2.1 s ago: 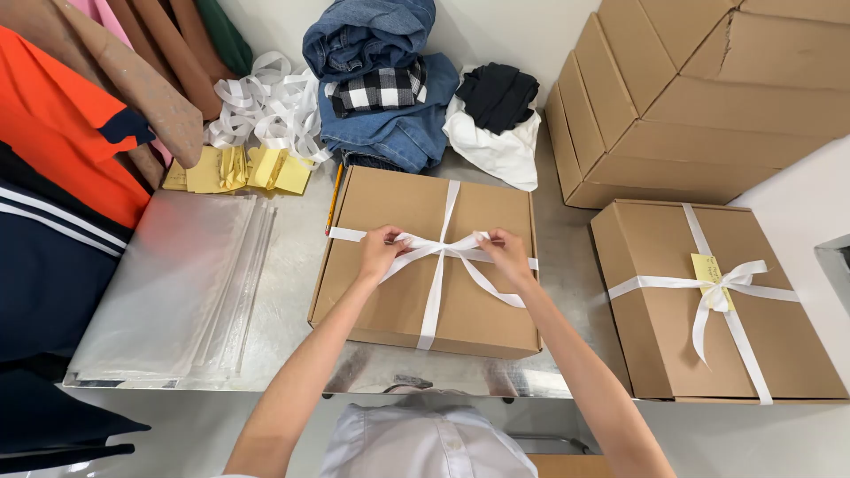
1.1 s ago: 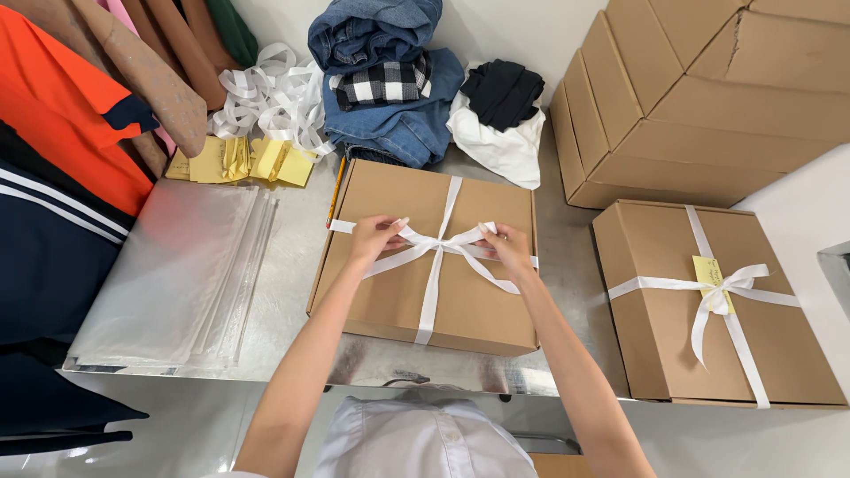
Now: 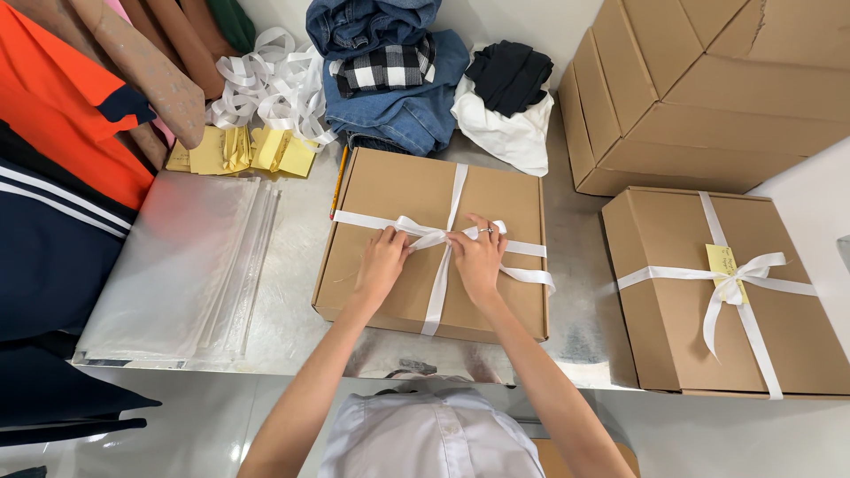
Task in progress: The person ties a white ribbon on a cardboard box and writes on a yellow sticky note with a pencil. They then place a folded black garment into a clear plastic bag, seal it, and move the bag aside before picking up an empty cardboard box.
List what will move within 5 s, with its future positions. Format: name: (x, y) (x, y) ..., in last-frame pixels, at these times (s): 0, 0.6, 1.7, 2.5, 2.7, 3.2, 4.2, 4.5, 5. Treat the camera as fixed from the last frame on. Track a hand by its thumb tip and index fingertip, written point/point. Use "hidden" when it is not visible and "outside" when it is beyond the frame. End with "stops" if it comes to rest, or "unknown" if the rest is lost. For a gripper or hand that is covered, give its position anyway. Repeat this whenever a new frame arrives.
left hand: (409, 251)/(404, 247) (414, 264)/(401, 261) (400, 240)/(388, 247) (263, 200)/(278, 206) (217, 190)/(229, 196) (271, 195)/(270, 192) (293, 192)/(297, 177) (301, 178)/(286, 164) (301, 175)/(281, 162)
right hand: (453, 241)/(451, 237) (471, 280)/(484, 276) (481, 249)/(482, 246) (432, 183)/(424, 185) (384, 177)/(375, 180) (291, 194)/(289, 199) (314, 217)/(325, 209) stops

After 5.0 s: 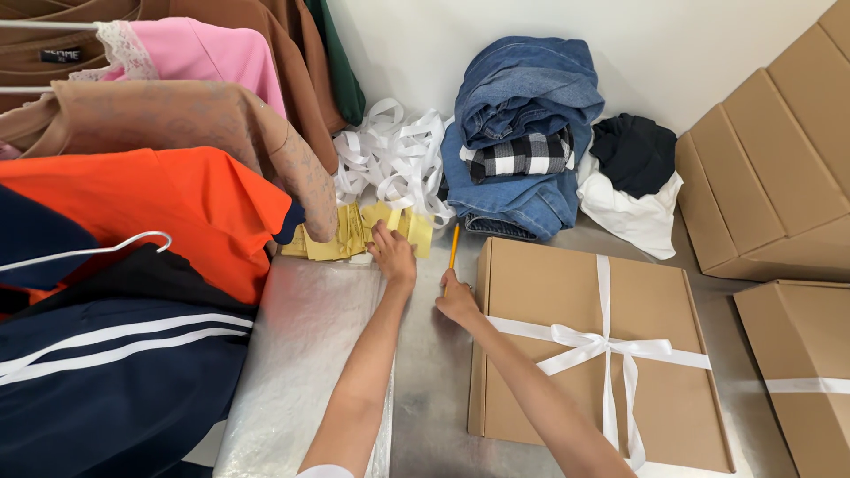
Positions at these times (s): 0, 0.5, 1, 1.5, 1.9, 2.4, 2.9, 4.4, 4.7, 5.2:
yellow pencil: (453, 255) (455, 264) (498, 274) (564, 315) (625, 343) (546, 330) (550, 343) (571, 349) (553, 338) (563, 353)
yellow sticky note: (418, 232) (413, 249) (465, 318) (520, 349) (511, 364) (512, 364) (511, 365) (517, 377) (507, 382) (512, 383)
left hand: (412, 247)/(395, 236) (408, 254)/(401, 258) (449, 311)/(440, 291) (492, 329)/(493, 332) (488, 351)/(479, 355) (488, 349)/(480, 358) (512, 350)/(490, 348) (499, 379)/(496, 356) (508, 388)/(486, 344) (509, 383)/(471, 355)
right hand: (438, 301)/(442, 286) (431, 299)/(432, 271) (476, 313)/(494, 297) (553, 343)/(562, 346) (653, 353)/(617, 362) (537, 332)/(526, 334) (521, 353)/(542, 353) (583, 330)/(542, 315) (516, 315)/(515, 335) (504, 335)/(517, 354)

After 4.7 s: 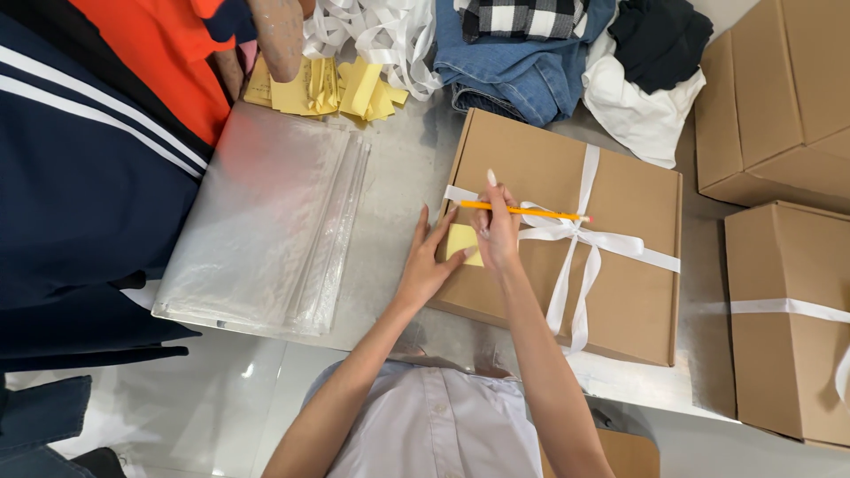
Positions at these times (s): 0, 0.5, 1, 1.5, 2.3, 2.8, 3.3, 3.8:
yellow pencil: (526, 211) (533, 228) (533, 225) (529, 227) (531, 225) (538, 236) (530, 224) (529, 227)
left hand: (469, 253)/(455, 210) (471, 247)/(437, 219) stops
right hand: (491, 181)/(486, 202) (475, 205)/(486, 225) (478, 218)/(488, 232) (473, 219)/(484, 233) (475, 218)/(485, 232) (478, 207)/(484, 220) (471, 217)/(480, 232) (473, 221)/(483, 233)

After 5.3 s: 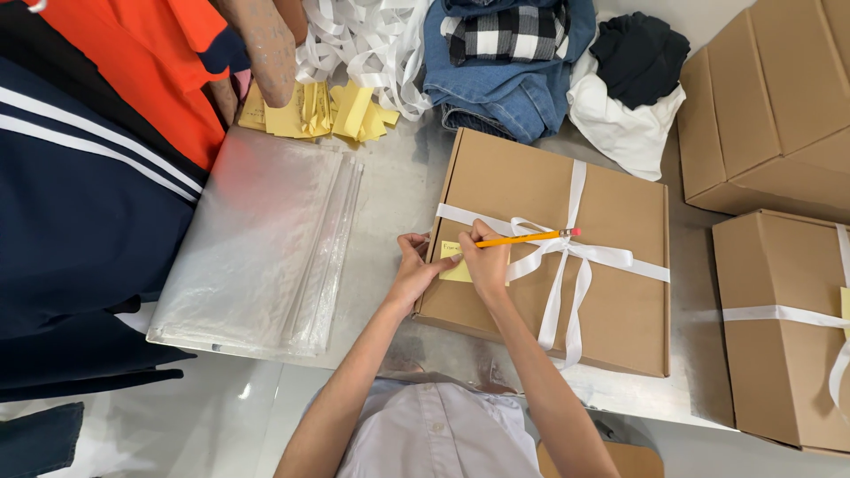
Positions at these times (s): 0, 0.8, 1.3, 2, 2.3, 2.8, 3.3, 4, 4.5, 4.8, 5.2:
yellow pencil: (519, 239) (526, 241) (529, 242) (543, 255) (539, 244) (536, 246) (537, 246) (541, 247) (548, 249) stops
right hand: (468, 238)/(476, 249) (473, 238)/(481, 249) (476, 238)/(484, 249) (477, 225)/(484, 244) (480, 238)/(487, 249) (479, 241)/(488, 253) (481, 242)/(488, 254) (487, 241)/(493, 252) (492, 238)/(497, 251) stops

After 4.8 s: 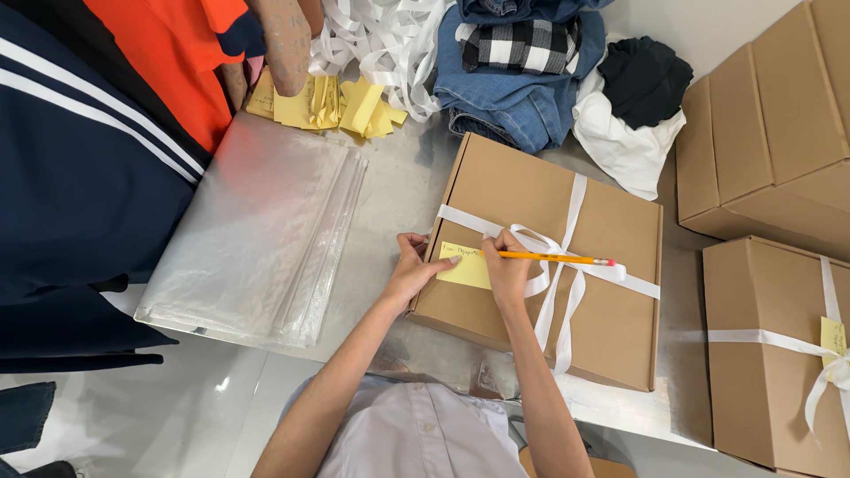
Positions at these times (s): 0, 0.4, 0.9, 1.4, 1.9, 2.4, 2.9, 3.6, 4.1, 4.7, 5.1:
yellow pencil: (549, 258) (548, 259) (547, 258) (560, 261) (554, 261) (564, 263) (560, 262) (559, 265) (559, 265) (566, 265) (571, 267)
right hand: (489, 243)/(495, 256) (493, 242)/(497, 256) (495, 246)/(498, 259) (500, 245)/(506, 258) (497, 245)/(502, 258) (508, 247)/(511, 258) (502, 248)/(508, 261) (505, 248)/(510, 262) (508, 249)/(511, 262) (513, 251)/(516, 263) (518, 251)/(520, 263)

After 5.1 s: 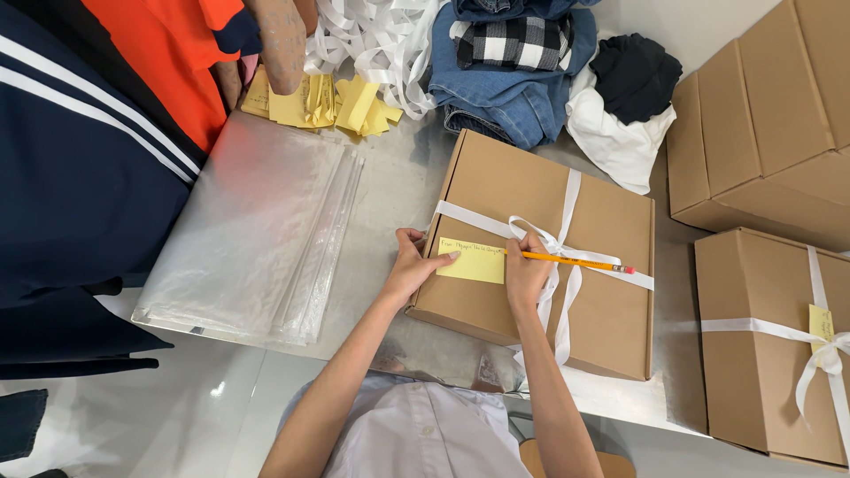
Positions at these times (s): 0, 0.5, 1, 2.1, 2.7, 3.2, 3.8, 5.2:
yellow pencil: (568, 262) (576, 264) (571, 261) (567, 264) (577, 273) (568, 267) (578, 281) (518, 249)
left hand: (459, 261)/(424, 239) (460, 261)/(423, 237) (456, 255)/(448, 233) (478, 281)/(488, 277) (468, 279)/(487, 272) (457, 286)/(485, 276) (449, 280)/(476, 275) (460, 274)/(439, 245)
right hand: (516, 247)/(517, 259) (520, 246)/(523, 259) (515, 247)/(518, 258) (512, 249)/(515, 261) (522, 236)/(525, 252) (513, 246)/(515, 259) (525, 247)/(530, 262) (455, 245)/(463, 255)

